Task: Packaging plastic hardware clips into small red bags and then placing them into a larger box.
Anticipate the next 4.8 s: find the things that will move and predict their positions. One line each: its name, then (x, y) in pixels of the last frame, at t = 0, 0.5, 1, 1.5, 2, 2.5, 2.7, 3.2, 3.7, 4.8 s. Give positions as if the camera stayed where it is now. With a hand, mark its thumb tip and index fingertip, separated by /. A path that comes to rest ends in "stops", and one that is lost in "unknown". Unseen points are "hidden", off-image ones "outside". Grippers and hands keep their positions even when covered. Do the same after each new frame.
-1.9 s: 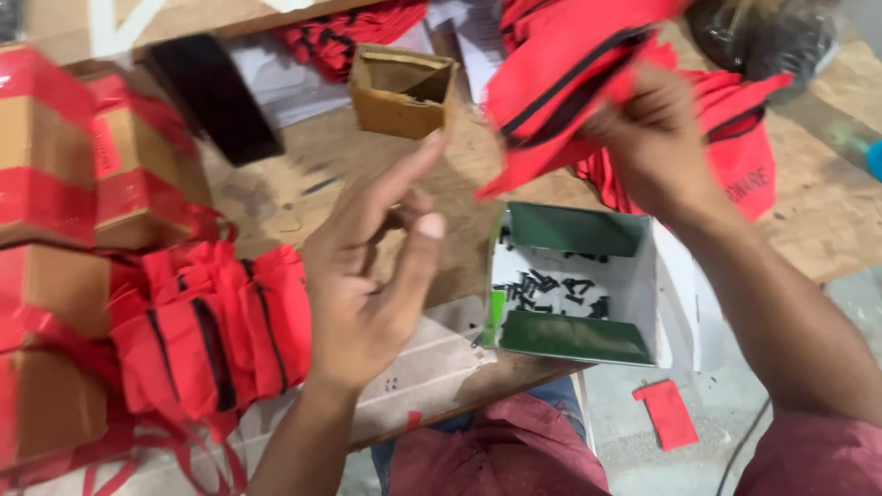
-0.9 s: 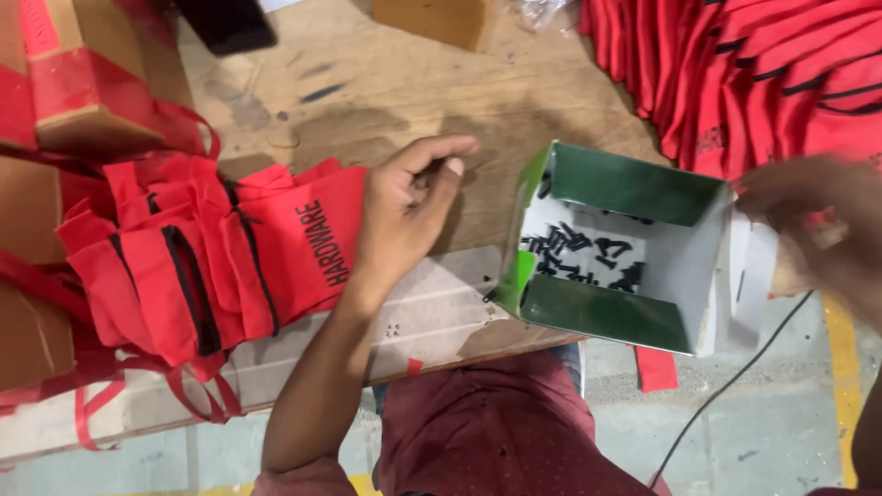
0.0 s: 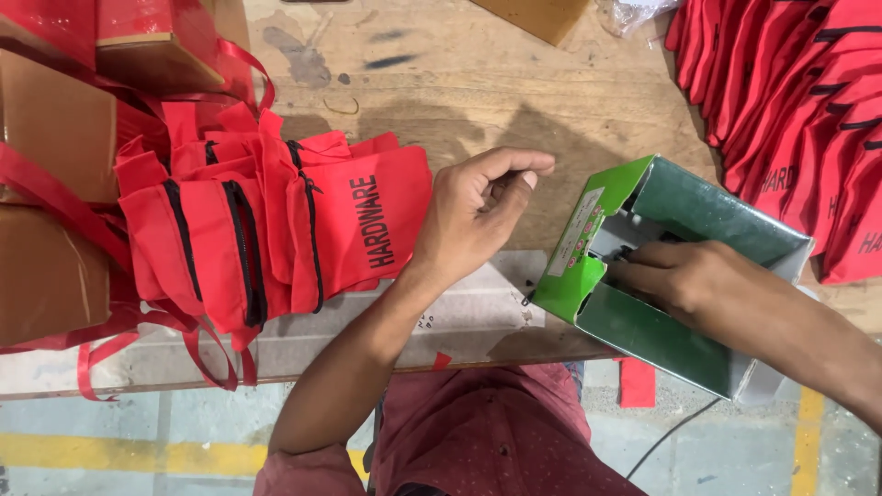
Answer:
handful of small black fasteners: hidden (679, 223) (494, 183) (494, 185) (503, 184) (509, 182) (507, 182) (523, 188) (530, 194) hidden
left hand: (532, 177)/(548, 160) (526, 155)/(569, 140) (469, 141)/(536, 132) (465, 143)/(539, 130) (472, 139)/(546, 134) (470, 141)/(544, 131) (470, 143)/(547, 118) (474, 146)/(562, 126) (476, 145)/(563, 142) (692, 137)/(687, 75)
right hand: (665, 302)/(614, 277) (687, 258)/(672, 224) (551, 195)/(527, 160) (550, 193)/(519, 157) (552, 182)/(524, 148) (566, 155)/(552, 131) (667, 227)/(650, 201) (608, 220)/(596, 178) (558, 191)/(544, 166) (685, 99)/(618, 106)

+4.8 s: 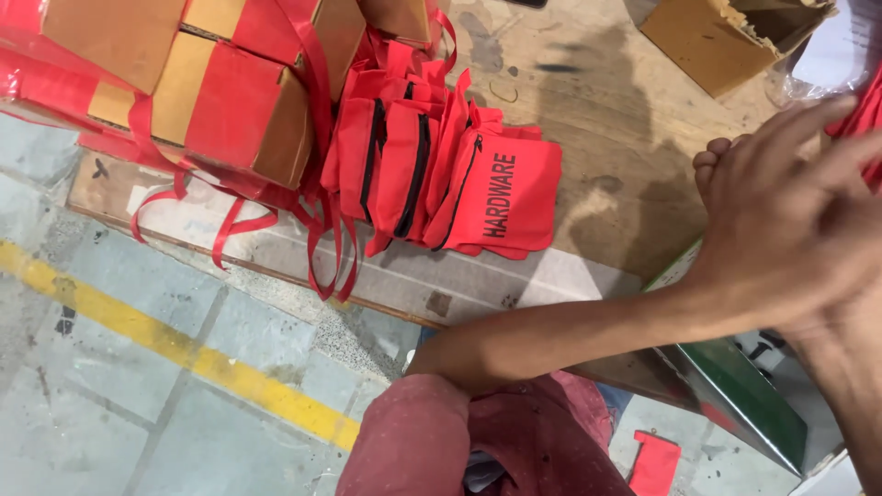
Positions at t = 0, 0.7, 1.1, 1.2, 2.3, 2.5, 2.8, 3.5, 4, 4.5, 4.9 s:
red HARDWARE zip pouch: (499, 193) (499, 193) (500, 190) (509, 187) (732, 125) (749, 106) (783, 92) (733, 127) (743, 118) (789, 86) outside
handful of small black fasteners: hidden (722, 217) (731, 220) (732, 218) (770, 185) (796, 166) (788, 151) hidden hidden hidden hidden
left hand: (879, 191)/outside (454, 229)/(434, 194) (442, 212)/(438, 204) (465, 216)/(462, 200) (715, 201)/(749, 156) (729, 206)/(778, 141) (745, 190)/(803, 119) (775, 193)/(819, 115) (760, 195)/(808, 115) (755, 163)/(804, 92) outside
right hand: (854, 174)/(782, 163) (740, 194)/(701, 181) (750, 203)/(713, 185) (758, 201)/(718, 179) (799, 177)/(746, 166) (821, 160)/(772, 141) (803, 143)/(763, 129) (769, 154)/(749, 140) (768, 158)/(758, 102) (845, 156)/(836, 98) (866, 194)/outside

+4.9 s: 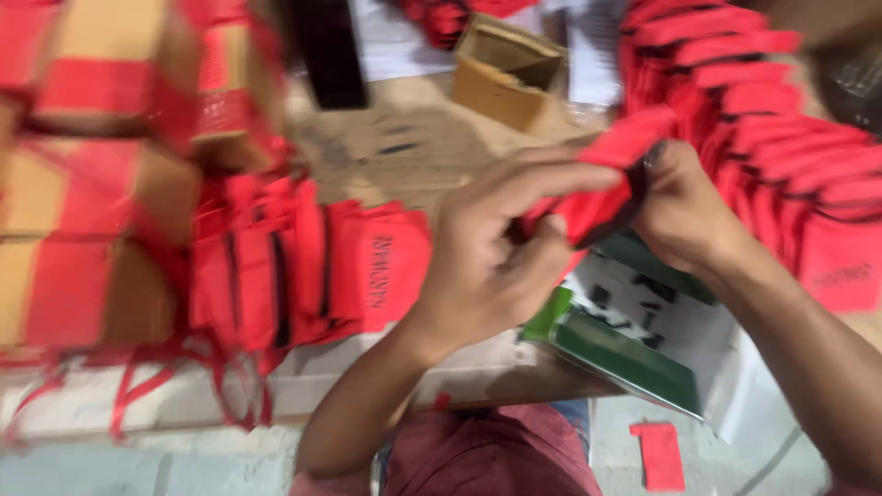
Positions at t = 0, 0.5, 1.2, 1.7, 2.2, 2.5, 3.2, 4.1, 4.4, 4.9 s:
red HARDWARE zip pouch: (606, 176) outside (825, 279) hidden hidden hidden hidden hidden hidden hidden
green and white carton: (641, 317) (641, 317) (641, 317) (620, 341) stops
left hand: (553, 218)/(585, 175) (516, 251)/(520, 211) (477, 246)/(481, 226) (487, 259)/(493, 244) (491, 261)/(497, 245) (476, 246)/(495, 230) (427, 229)/(467, 219) (426, 228)/(465, 219) (422, 226)/(466, 215) (426, 230)/(462, 224)
right hand: (598, 200)/(588, 166) outside (777, 398)/(740, 366) (597, 380)/(544, 364) (599, 359)/(566, 341) (638, 335)/(608, 307) (459, 249)/(432, 234) (461, 227)/(446, 218) (454, 224)/(443, 216) (450, 226)/(442, 215)

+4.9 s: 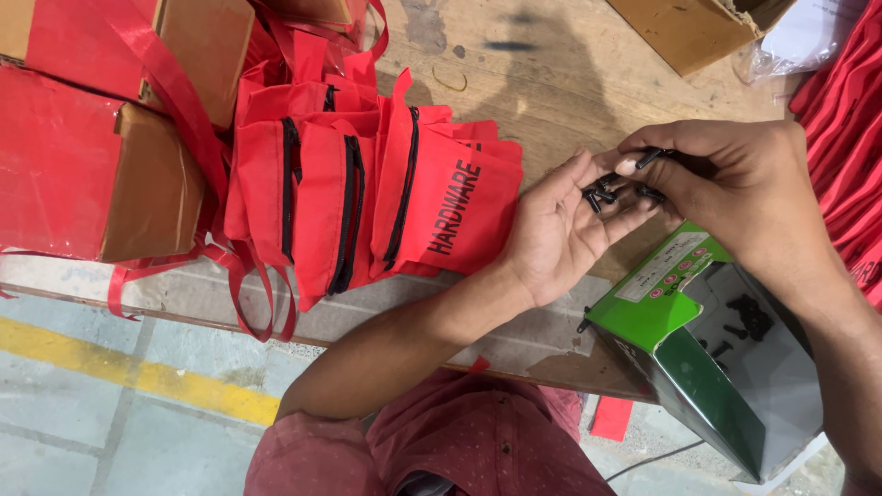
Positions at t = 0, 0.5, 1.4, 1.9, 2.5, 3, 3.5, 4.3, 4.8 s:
handful of small black fasteners: (602, 192) (603, 198) (640, 205) (635, 203) (631, 202) (627, 200) (622, 195) (626, 192) (627, 203)
left hand: (576, 151)/(628, 159) (580, 150)/(640, 163) (633, 201)/(692, 153) (625, 215)/(688, 146) (635, 187)/(678, 141) (636, 176)/(667, 133) (625, 181)/(655, 133) (608, 166)/(667, 133) (587, 142)/(665, 145)
right hand: (638, 166)/(627, 144) (635, 164)/(630, 145) (757, 336)/(746, 282) (769, 322)/(759, 279) (747, 313)/(742, 278) (747, 310)/(743, 275) (740, 309)/(738, 272) (699, 251)/(690, 211) (666, 221)/(654, 174)

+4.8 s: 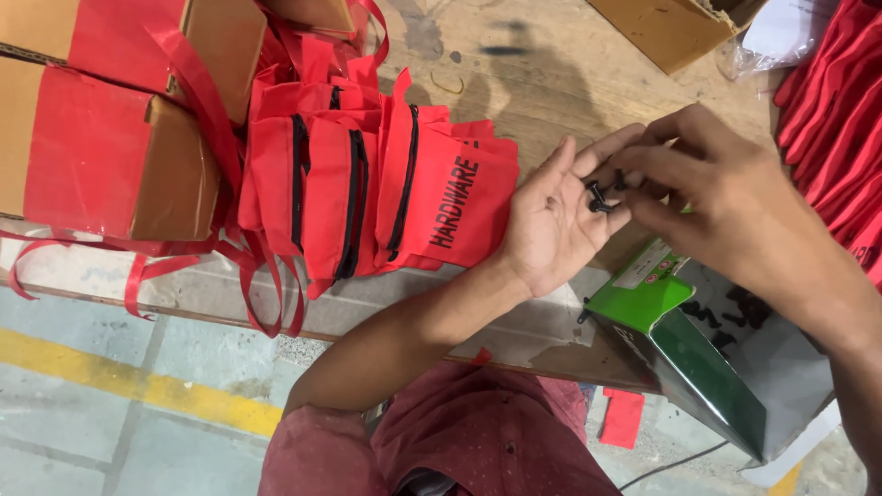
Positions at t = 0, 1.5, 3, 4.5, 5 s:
red HARDWARE zip pouch: (451, 197) (451, 197) (566, 186) hidden (731, 44)
handful of small black fasteners: (604, 193) (637, 177) hidden hidden hidden
left hand: (562, 137)/(637, 138) (432, 225)/(397, 198) (594, 303)/(600, 291) (684, 215)/(709, 197) (610, 248)/(641, 233)
right hand: (639, 207)/(626, 162) (792, 80)/(615, 132) (595, 260)/(566, 222) unknown

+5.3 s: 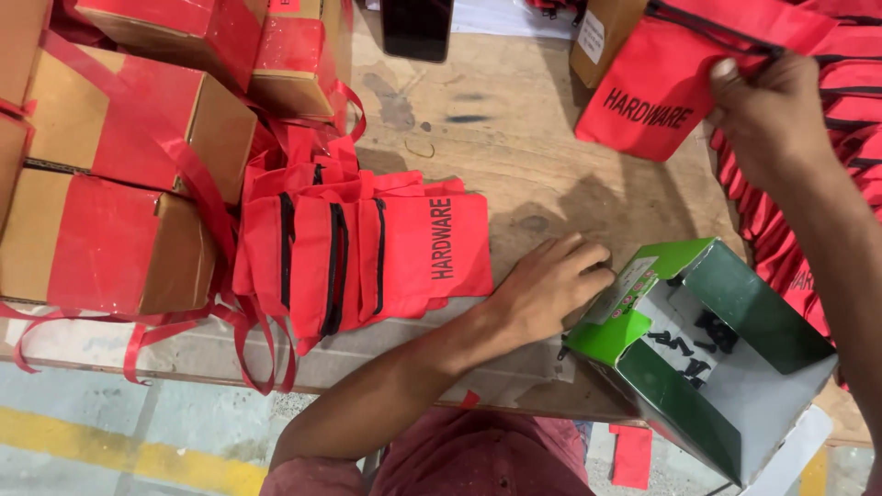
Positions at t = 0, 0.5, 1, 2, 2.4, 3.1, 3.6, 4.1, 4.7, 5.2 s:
red HARDWARE zip pouch: (682, 76) (711, 95) (725, 121) (647, 40) (620, 73) stops
red HARDWARE zip pouch: (430, 244) (430, 244) (430, 244) (430, 244) (430, 244) (407, 280) (521, 187) (569, 191) (596, 210) (630, 201)
small open brown cardboard box: (604, 39) (604, 39) (633, 64) (450, 47) (433, 86) stops
left hand: (584, 299)/(607, 277) (583, 306)/(606, 282) (621, 149)/(664, 86) (432, 97)/(428, 74) (535, 227)/(548, 193) (576, 267)/(585, 253) (621, 319)/(636, 301) (580, 239)/(526, 154) (609, 273)/(611, 206) (598, 255)/(629, 202)
right hand: (711, 67)/(698, 62) (742, 70)/(740, 59) (776, 114)/(787, 109) (692, 9)/outside (690, 33)/(711, 10) (428, 266)/(380, 253) (579, 187)/(573, 175) (587, 220)/(586, 207) (641, 275)/(612, 239) (685, 384)/(621, 335)

